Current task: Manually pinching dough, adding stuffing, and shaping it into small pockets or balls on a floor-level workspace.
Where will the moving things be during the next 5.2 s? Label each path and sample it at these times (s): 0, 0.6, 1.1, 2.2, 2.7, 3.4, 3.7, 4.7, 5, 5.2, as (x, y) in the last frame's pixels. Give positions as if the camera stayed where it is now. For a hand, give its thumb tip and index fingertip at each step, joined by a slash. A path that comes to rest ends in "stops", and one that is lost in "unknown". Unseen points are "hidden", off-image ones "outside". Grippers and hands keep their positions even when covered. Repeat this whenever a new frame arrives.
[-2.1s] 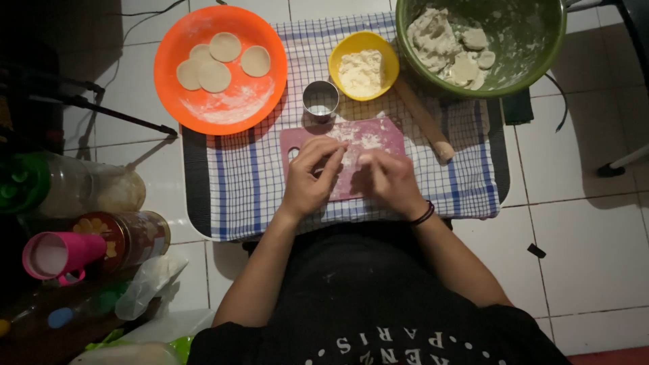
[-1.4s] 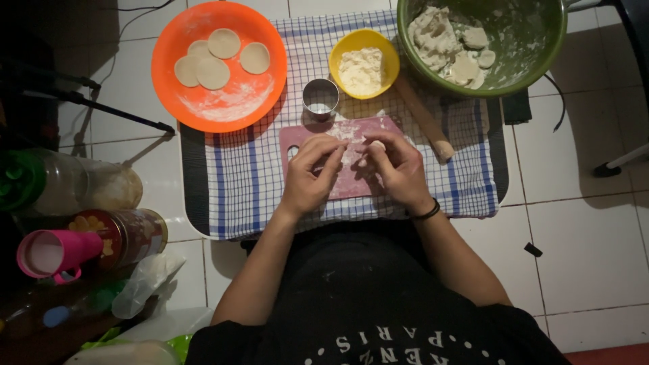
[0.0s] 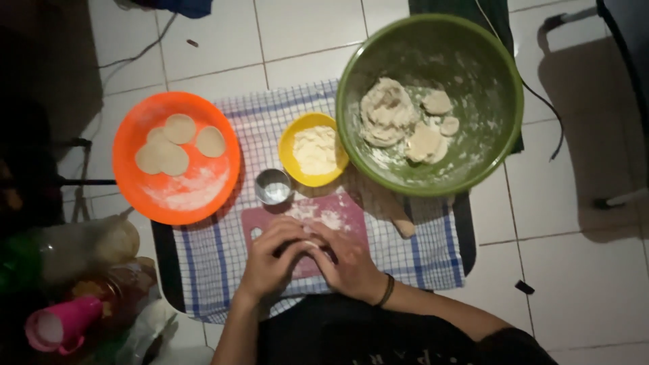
small flattened dough piece: (310, 243) (372, 257) (353, 202) (344, 192) (346, 191) (347, 188) (346, 190) (343, 184) stops
left hand: (309, 247)/(310, 240) (362, 259)/(365, 254) (354, 206)/(351, 198) (343, 187)/(341, 184) (344, 188)/(345, 180) (346, 186)/(346, 182) (347, 187)/(346, 188) (350, 193)/(346, 183) (349, 187)/(342, 184) (349, 185)/(343, 183)
right hand: (312, 252)/(310, 222) (374, 266)/(367, 232) (353, 210)/(355, 201) (343, 200)/(344, 191) (343, 194)/(345, 191) (343, 194)/(346, 192) (346, 194)/(347, 194) (351, 191)/(350, 185) (349, 191)/(348, 184) (346, 191)/(346, 184)

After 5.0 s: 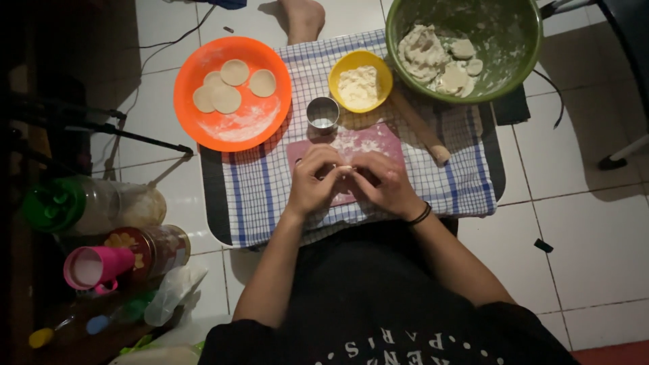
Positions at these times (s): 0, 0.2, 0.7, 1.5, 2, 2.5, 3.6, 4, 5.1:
small flattened dough piece: (345, 168) (345, 167) (343, 168) (348, 169) (351, 165) (362, 168) (371, 165) stops
large dough lump: (421, 53) (421, 53) (421, 53) (421, 53) (421, 53) (421, 53) (429, 67) (433, 67) (435, 68)
left hand: (351, 168)/(344, 166) (351, 166)/(345, 164) (351, 168)/(345, 165) (352, 169)/(346, 167) (355, 167)/(350, 163) (361, 173)/(352, 167) (417, 47)/(423, 39) (424, 41)/(422, 41) (428, 45)/(421, 47)
right hand: (351, 172)/(350, 165) (348, 173)/(348, 165) (350, 172)/(349, 166) (352, 170)/(350, 167) (354, 169)/(351, 165) (374, 175)/(366, 163) (439, 52)/(447, 44) (444, 50)/(449, 40) (448, 43)/(445, 34)

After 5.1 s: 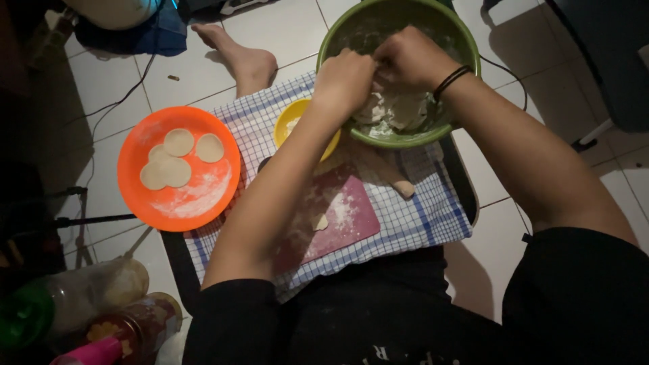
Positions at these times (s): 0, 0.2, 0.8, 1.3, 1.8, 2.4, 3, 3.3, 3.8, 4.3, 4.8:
large dough lump: (375, 99) (378, 95) (380, 89) (375, 83) (365, 76) (364, 82) (367, 80) (368, 82) (370, 83) (366, 91) (360, 89)
small dough ball: hidden hidden hidden hidden hidden hidden hidden hidden hidden (375, 71) (376, 39)
left hand: (363, 79)/(357, 81) (373, 84)/(359, 77) (371, 93)/(359, 80) (385, 85)/(356, 78) (355, 98)/(353, 66) (362, 87)/(351, 76) (355, 85)/(348, 77) (357, 80)/(357, 70) (359, 78)/(353, 75) (362, 78)/(353, 74) (355, 77)/(349, 75)
right hand: (381, 73)/(377, 65) (387, 64)/(382, 54) (391, 85)/(390, 59) (392, 86)/(389, 69) (377, 74)/(380, 69) (370, 77)/(375, 65) (384, 70)/(373, 59) (373, 79)/(374, 63) (376, 80)/(375, 60) (373, 75)/(374, 69) (381, 40)/(376, 39)

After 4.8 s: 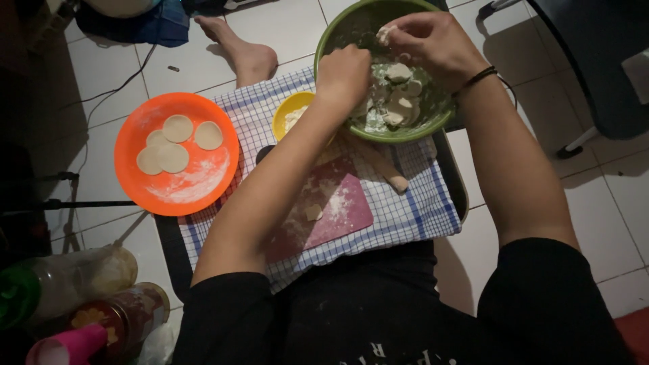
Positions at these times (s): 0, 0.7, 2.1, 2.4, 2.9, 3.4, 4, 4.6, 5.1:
large dough lump: (367, 83) (357, 77) (344, 87) stops
small dough ball: (385, 34) (370, 80) (289, 126) (293, 128) (294, 142) (289, 177) (291, 175) (306, 181) (318, 185)
left hand: (362, 73)/(355, 71) (362, 85)/(360, 76) (275, 135)/(271, 135) (279, 136)/(275, 136) (247, 120)/(273, 104) (268, 142)/(283, 130) (253, 149)/(289, 134) (233, 162)/(278, 118) (297, 181)/(301, 200)
right hand: (391, 36)/(386, 35) (377, 85)/(367, 76) (302, 139)/(303, 130) (296, 145)/(293, 130) (301, 153)/(305, 128) (304, 178)/(301, 175) (295, 193)/(288, 180) (296, 198)/(284, 188) (310, 194)/(308, 176)

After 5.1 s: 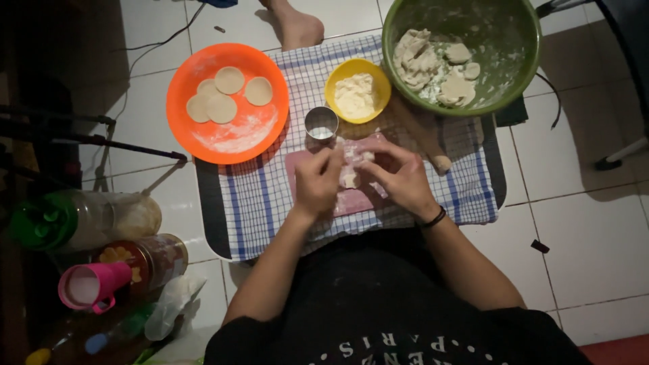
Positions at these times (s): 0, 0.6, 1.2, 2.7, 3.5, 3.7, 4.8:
small dough ball: (366, 157) (354, 163) (366, 159) (368, 177) (372, 187) (362, 177) (365, 170)
left hand: (345, 151)/(345, 170) (351, 158)/(351, 157) (364, 166)/(362, 153) (370, 180)/(372, 170) (374, 192)/(370, 188) (363, 180)/(361, 179) (354, 169)/(360, 162)
right hand: (356, 166)/(357, 147) (358, 173)/(353, 149) (363, 158)/(366, 147) (364, 177)/(370, 181) (363, 188)/(361, 191) (371, 170)/(361, 178) (374, 176)/(377, 177)

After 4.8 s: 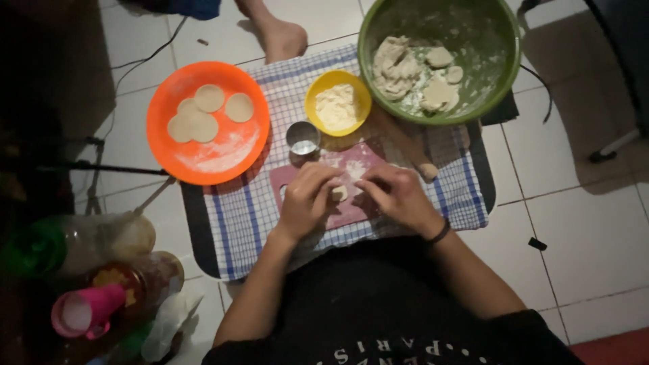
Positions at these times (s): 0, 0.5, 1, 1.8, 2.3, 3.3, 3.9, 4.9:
small dough ball: (348, 179) (345, 175) (324, 178) hidden hidden (330, 184) hidden hidden
left hand: (337, 179)/(342, 172) (341, 178)/(345, 165) (326, 187)/(323, 174) (343, 198)/(343, 190) (342, 199)/(343, 189) (337, 192)/(335, 174) (339, 195)/(335, 190) (338, 203)/(331, 179)
right hand: (358, 185)/(361, 185) (359, 183)/(351, 177) (468, 52)/(467, 44) (446, 87)/(440, 79) (439, 89)/(440, 86) (434, 71)/(432, 45) (350, 187)/(349, 181) (345, 181)/(343, 176)

